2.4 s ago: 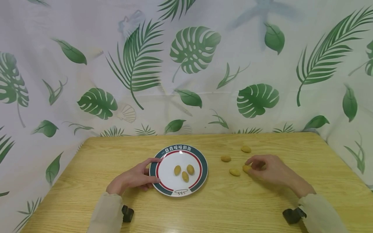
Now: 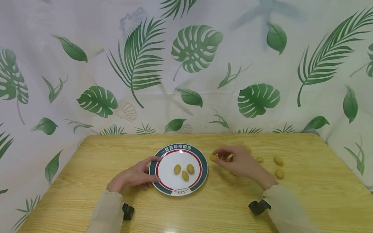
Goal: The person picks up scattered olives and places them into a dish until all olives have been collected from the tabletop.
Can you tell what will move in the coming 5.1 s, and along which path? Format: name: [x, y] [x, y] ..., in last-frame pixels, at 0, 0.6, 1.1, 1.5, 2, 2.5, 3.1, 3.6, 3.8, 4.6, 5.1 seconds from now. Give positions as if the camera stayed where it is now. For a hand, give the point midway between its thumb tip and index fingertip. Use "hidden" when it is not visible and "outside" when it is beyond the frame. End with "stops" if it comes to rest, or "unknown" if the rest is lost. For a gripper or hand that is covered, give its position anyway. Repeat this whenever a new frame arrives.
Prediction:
yellow-green olive: [214, 158] [205, 157] [197, 156] [190, 157] [186, 157] [184, 158] [184, 163] [185, 162] stops
right hand: [217, 155] [208, 154] [201, 154] [195, 155] [192, 154] [190, 156] [190, 160] [190, 158] [191, 158] [199, 152] [206, 150]

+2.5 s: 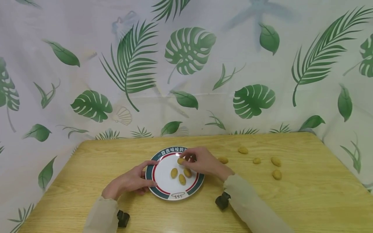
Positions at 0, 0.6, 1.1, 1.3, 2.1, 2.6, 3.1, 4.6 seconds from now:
right hand: [187, 159] [187, 162] [187, 161] [188, 161] [196, 155] [203, 152] [212, 151] [230, 159]

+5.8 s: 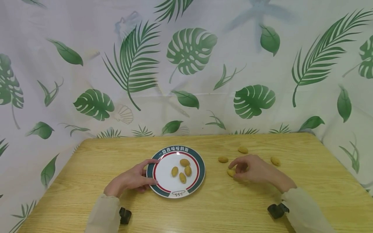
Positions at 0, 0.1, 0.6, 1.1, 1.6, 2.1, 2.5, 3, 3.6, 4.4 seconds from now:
yellow-green olive: [231, 173] [231, 173] [231, 174] [230, 173] [229, 172] [224, 169] [218, 169] [210, 169] [200, 167] [188, 165]
right hand: [233, 168] [232, 168] [232, 169] [230, 170] [230, 168] [225, 165] [220, 165] [212, 166] [202, 165] [191, 163]

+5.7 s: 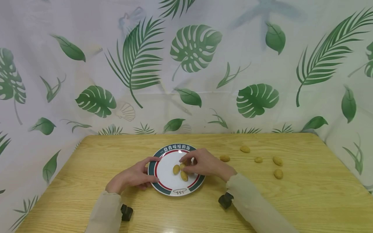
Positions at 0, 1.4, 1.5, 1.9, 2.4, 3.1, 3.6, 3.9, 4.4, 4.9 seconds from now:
right hand: [188, 163] [197, 159] [198, 159] [204, 159] [215, 158] [229, 158] [237, 157] [242, 158] [250, 158] [258, 160]

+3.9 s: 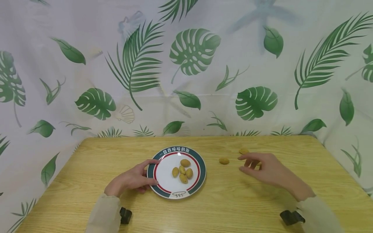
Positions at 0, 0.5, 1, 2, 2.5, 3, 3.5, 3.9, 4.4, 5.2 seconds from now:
yellow-green olive: [278, 177] [278, 177] [278, 177] [278, 177] [278, 177] [280, 177] [279, 176] [278, 176] [278, 176] [269, 169]
right hand: [241, 160] [249, 161] [257, 163] [273, 167] [274, 168] [276, 172] [275, 172] [274, 171] [273, 171] [265, 165]

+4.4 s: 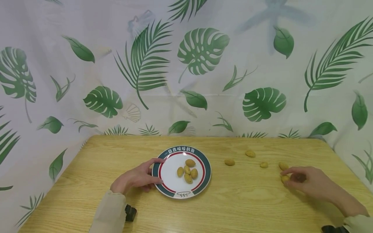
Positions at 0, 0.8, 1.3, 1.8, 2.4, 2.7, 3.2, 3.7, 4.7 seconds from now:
yellow-green olive: [285, 179] [277, 172] [263, 163] [246, 158] [230, 157] [224, 158] [215, 160] [207, 161] [199, 164]
right hand: [280, 175] [272, 168] [261, 160] [246, 155] [231, 155] [225, 156] [217, 157] [210, 159] [202, 162]

